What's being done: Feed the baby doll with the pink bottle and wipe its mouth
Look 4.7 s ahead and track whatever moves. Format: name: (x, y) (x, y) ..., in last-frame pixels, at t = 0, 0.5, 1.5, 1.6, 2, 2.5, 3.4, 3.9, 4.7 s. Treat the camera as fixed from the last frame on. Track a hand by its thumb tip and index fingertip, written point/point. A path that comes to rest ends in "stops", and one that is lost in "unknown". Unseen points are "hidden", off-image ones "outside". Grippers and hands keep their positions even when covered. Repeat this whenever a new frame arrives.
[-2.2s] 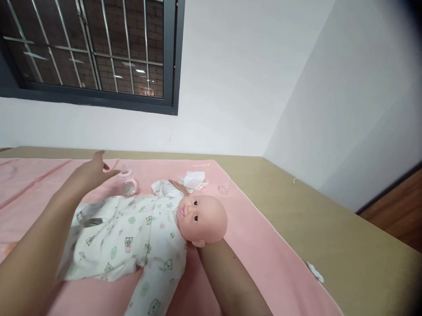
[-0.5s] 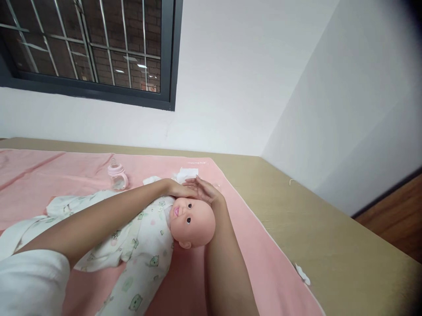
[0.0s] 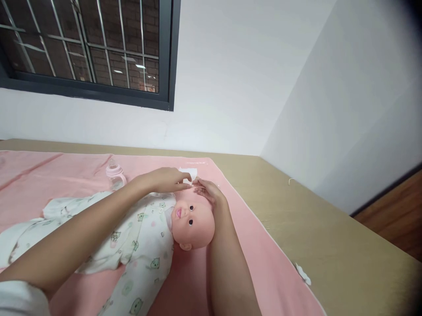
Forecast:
white tissue: (189, 175) (185, 177) (156, 201) (155, 201) (166, 224) (166, 225) (171, 214) (173, 220) (171, 218)
left hand: (193, 185)/(190, 184) (163, 181)/(167, 180) (150, 189)/(150, 187) (152, 189)/(154, 187) (174, 209)/(168, 209) (171, 211)/(167, 213) (174, 200)/(176, 203) (177, 211)/(170, 218) (166, 212)/(165, 218)
right hand: (197, 179)/(194, 182) (201, 170)/(197, 173) (179, 170)/(175, 163) (188, 167)/(183, 162) (189, 187)/(184, 186) stops

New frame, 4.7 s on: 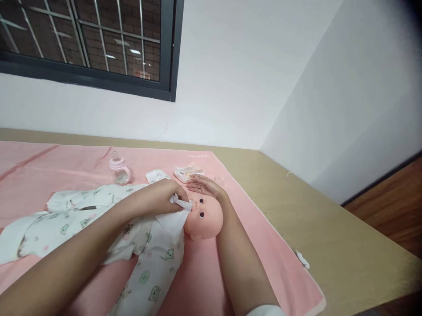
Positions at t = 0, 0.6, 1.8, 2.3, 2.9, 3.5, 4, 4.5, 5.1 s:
white tissue: (178, 211) (179, 208) (180, 206) (181, 212) (179, 209) (178, 205) (179, 204) (183, 213) (166, 176)
left hand: (179, 206)/(178, 211) (183, 205)/(181, 208) (187, 195)/(188, 199) (188, 200)/(191, 202) (180, 205)/(182, 209) (183, 199)/(180, 204) (183, 193)/(190, 196) (189, 199)/(189, 202) (172, 171)/(176, 171)
right hand: (194, 177)/(190, 177) (194, 178)/(190, 176) (195, 177)/(191, 176) (195, 177)/(190, 176) (194, 176)/(191, 176) (195, 177)/(191, 177) (194, 177)/(190, 176) (194, 177)/(191, 176) (197, 165)/(190, 158)

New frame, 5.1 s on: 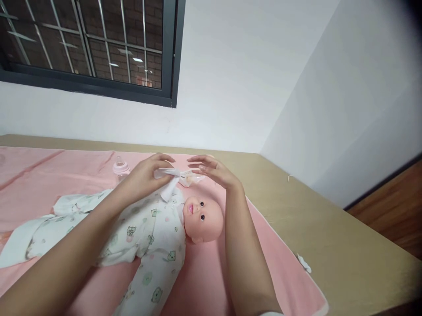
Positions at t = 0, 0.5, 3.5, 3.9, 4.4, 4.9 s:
pink baby bottle: (121, 169) (121, 169) (124, 159) (164, 167) (163, 165) (167, 163)
clear bottle cap: hidden hidden (229, 161) (196, 147) (174, 151) (174, 147)
white tissue: (168, 180) (170, 170) (190, 173) stops
left hand: (174, 175)/(177, 175) (170, 169)/(173, 170) (129, 166)/(124, 151) (163, 176)/(168, 157) (168, 176)/(170, 152) (169, 173)/(165, 143)
right hand: (198, 169)/(191, 162) (175, 171)/(167, 160) (222, 157)/(225, 159) (186, 147)/(191, 133) (163, 155)/(176, 125) (157, 169)/(183, 132)

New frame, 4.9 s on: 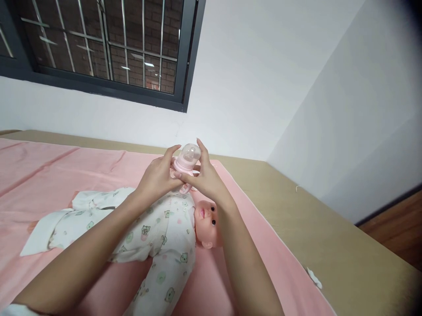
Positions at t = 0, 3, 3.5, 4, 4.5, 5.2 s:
pink baby bottle: (184, 168) (229, 183) stops
clear bottle cap: (191, 153) (235, 172) stops
right hand: (176, 173)/(200, 138) (245, 182)/(249, 181) (245, 185)/(244, 184) (250, 189)/(245, 188) (249, 189)/(244, 187) (236, 163)/(238, 158)

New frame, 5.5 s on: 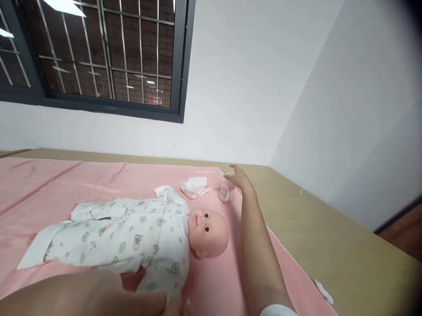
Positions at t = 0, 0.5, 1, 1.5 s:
pink baby bottle: (226, 190) (226, 189) (226, 189) (197, 179)
clear bottle cap: (229, 178) (230, 176) (231, 176) (213, 162)
right hand: (225, 176)/(230, 166) (225, 185)/(231, 171) (225, 185)/(231, 172) (202, 172)/(209, 151)

